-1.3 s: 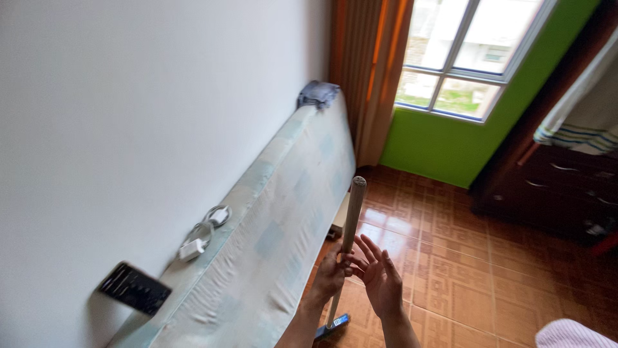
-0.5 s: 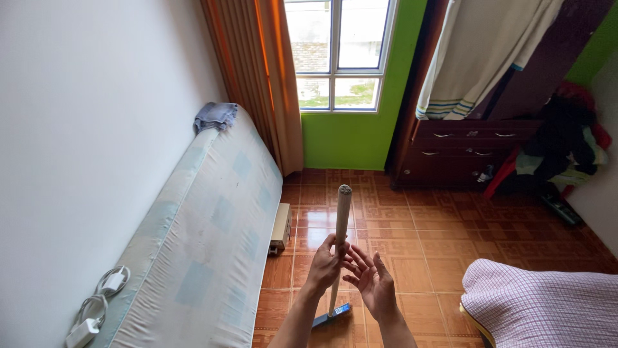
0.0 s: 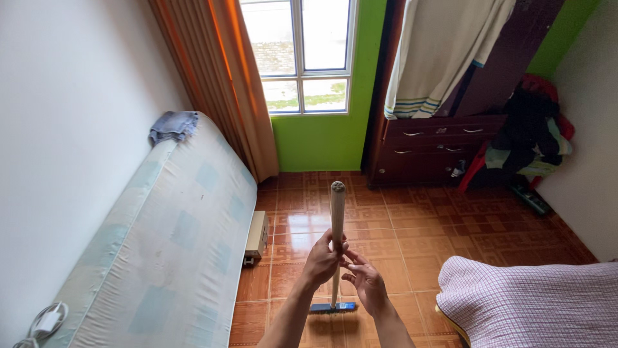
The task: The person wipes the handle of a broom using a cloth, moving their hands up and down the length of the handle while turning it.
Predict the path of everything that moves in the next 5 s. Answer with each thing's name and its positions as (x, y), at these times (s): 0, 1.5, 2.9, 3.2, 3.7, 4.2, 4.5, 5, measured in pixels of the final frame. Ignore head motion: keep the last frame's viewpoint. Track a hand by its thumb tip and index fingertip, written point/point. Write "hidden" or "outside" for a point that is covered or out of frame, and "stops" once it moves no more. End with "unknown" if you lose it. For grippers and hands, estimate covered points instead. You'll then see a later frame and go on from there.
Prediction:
blue broom with wooden handle: (337, 251) (452, 147) (582, 114) outside outside outside outside outside
left hand: (348, 242)/(345, 243) (464, 135)/(466, 136) (606, 94)/(604, 95) outside outside outside outside outside
right hand: (353, 263)/(343, 249) (447, 163)/(444, 159) (569, 128)/(567, 130) (611, 128)/(610, 130) outside outside outside outside

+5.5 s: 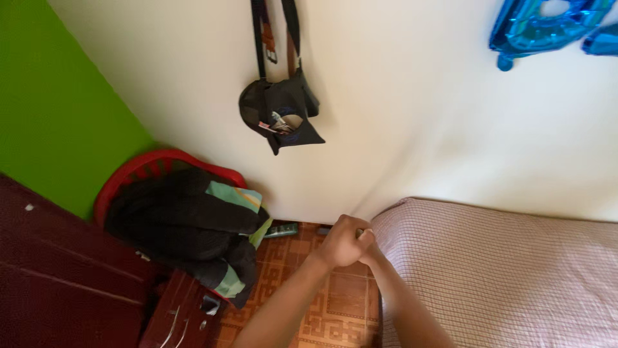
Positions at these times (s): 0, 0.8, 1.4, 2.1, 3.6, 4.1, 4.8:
blue broom with wooden handle: (358, 233) (328, 233) (321, 215) (331, 197) (293, 208) (295, 226) (265, 236)
left hand: (365, 234)/(361, 243) (351, 195)/(340, 209) (326, 213)/(320, 222) (351, 187)/(337, 204) (300, 196)/(288, 218) (299, 221)/(289, 235) (265, 230)/(266, 241)
right hand: (342, 236)/(343, 236) (312, 226)/(312, 220) (307, 229)/(308, 229) (328, 218)/(327, 221) (286, 228)/(290, 227) (288, 242)/(288, 239) (253, 265)/(251, 246)

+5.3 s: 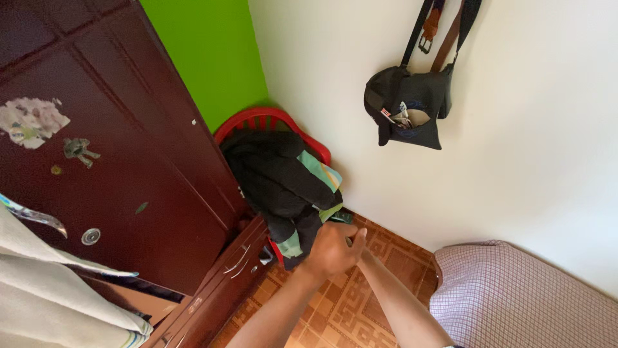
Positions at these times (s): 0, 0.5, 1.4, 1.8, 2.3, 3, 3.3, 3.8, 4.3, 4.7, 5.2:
blue broom with wooden handle: (349, 242) (339, 262) (397, 301) (386, 332) outside outside outside outside outside outside outside
left hand: (364, 231)/(349, 245) (373, 216)/(363, 230) (431, 306)/(426, 320) (424, 311)/(412, 335) outside outside outside outside outside outside outside
right hand: (329, 230)/(336, 239) (323, 250)/(327, 239) (377, 286)/(382, 296) (360, 319)/(364, 321) (401, 315)/(395, 321) outside outside outside outside outside outside

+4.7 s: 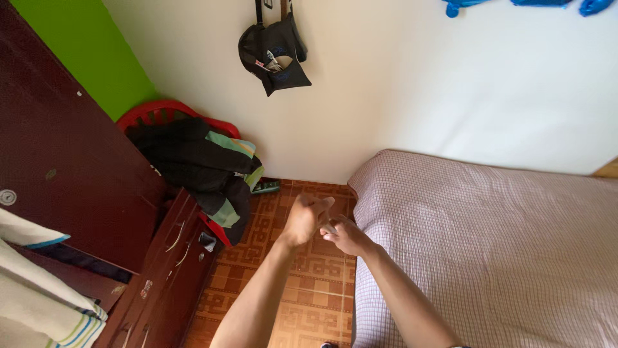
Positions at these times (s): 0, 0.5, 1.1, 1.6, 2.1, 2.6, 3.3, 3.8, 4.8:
blue broom with wooden handle: (327, 224) (302, 264) (249, 276) (249, 290) (259, 279) (288, 286) (190, 295) (156, 278) (96, 258)
left hand: (330, 199)/(317, 220) (307, 235)/(288, 260) (232, 256)/(231, 285) (247, 275)/(248, 303) (264, 276)/(260, 286) (293, 291)/(279, 316) (151, 264)/(151, 293) (125, 274)/(138, 288) (50, 242)/(69, 248)
right hand: (324, 234)/(326, 235) (297, 267)/(304, 267) (250, 274)/(259, 277) (245, 277)/(245, 300) (244, 293)/(252, 281) (280, 284)/(282, 287) (203, 293)/(216, 298) (173, 278)/(177, 281) (109, 274)/(109, 272)

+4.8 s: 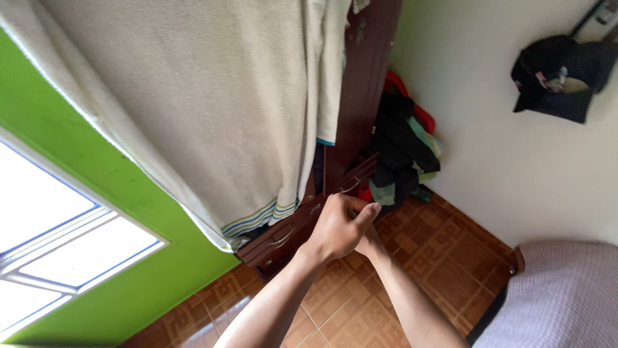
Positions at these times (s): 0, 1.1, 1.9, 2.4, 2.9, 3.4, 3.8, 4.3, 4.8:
blue broom with wooden handle: (354, 215) (344, 229) (291, 279) (266, 308) (236, 319) (212, 320) (212, 330) (218, 333) outside
left hand: (381, 203)/(376, 210) (352, 196)/(353, 223) (281, 247)/(286, 269) (236, 289)/(252, 305) (187, 302)/(209, 325) (148, 304)/(175, 333) (155, 302)/(179, 335) (165, 307)/(191, 329) (174, 319)/(192, 321)
right hand: (331, 222)/(327, 218) (326, 233)/(318, 228) (278, 269)/(277, 270) (265, 284)/(261, 282) (247, 296)/(240, 290) (232, 303)/(241, 299) (221, 311)/(222, 308) (230, 313)/(234, 316) (209, 338)/(211, 335)

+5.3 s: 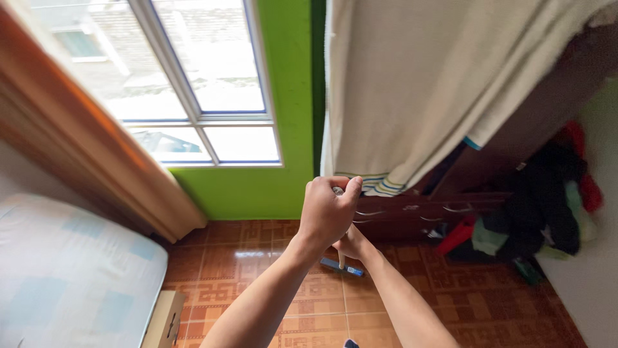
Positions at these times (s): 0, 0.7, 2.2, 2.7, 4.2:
blue broom with wooden handle: (341, 237) (440, 255) (431, 184) stops
left hand: (360, 179)/(355, 191) (516, 207)/(497, 225) (419, 145)/(425, 151) (425, 180)/(438, 191) outside/(614, 229)
right hand: (321, 235)/(318, 224) (416, 246)/(418, 243) (457, 172)/(449, 166) (503, 239)/(485, 220) outside

